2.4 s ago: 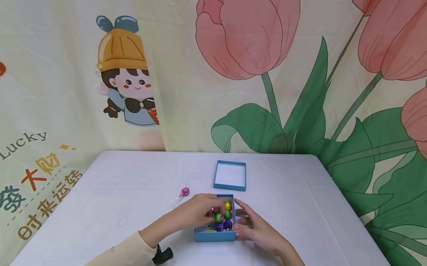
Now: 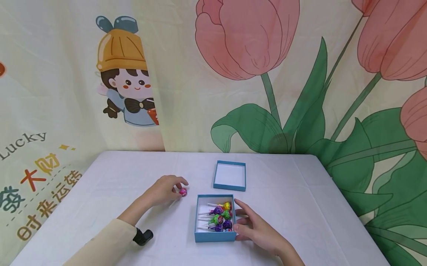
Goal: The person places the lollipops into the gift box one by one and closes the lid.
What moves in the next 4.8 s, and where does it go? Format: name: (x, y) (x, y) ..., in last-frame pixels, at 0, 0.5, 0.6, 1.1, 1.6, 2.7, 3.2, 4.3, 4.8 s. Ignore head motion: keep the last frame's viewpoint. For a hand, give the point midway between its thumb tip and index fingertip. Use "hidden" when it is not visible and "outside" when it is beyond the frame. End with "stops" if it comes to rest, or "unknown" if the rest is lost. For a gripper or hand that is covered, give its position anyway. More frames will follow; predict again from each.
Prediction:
pink-wrapped lollipop: (183, 192) (183, 193) (183, 193) (187, 190) (200, 190) (216, 208) (219, 215) (218, 228) (218, 229)
left hand: (175, 189) (173, 192) (173, 192) (178, 190) (190, 191) (206, 206) (211, 214) (208, 227) (207, 223)

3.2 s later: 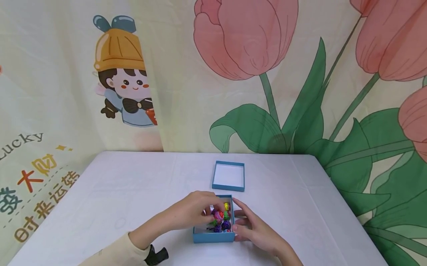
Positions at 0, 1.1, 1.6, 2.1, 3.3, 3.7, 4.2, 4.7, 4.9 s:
pink-wrapped lollipop: (218, 216) (217, 229) stops
blue gift box lid: (228, 176) (228, 176) (228, 176) (228, 176) (229, 176) (228, 176) (225, 174) (220, 170) (219, 170)
left hand: (209, 215) (207, 228) (205, 224) (198, 184) (203, 171) (204, 173) (200, 171) (195, 168) (194, 167)
right hand: (220, 207) (220, 208) (220, 208) (225, 197) (230, 172) (231, 173) (228, 172) (225, 169) (225, 167)

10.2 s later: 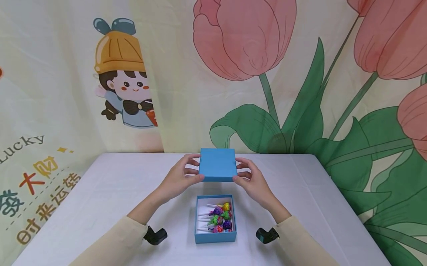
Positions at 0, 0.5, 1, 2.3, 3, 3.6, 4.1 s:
blue gift box lid: (218, 165) (218, 166) (217, 171) (215, 199) (216, 210) (215, 214) hidden
left hand: (193, 165) (191, 166) (191, 170) (186, 197) (186, 207) (185, 209) unknown
right hand: (223, 167) (224, 167) (223, 172) (222, 198) (223, 207) (222, 211) unknown

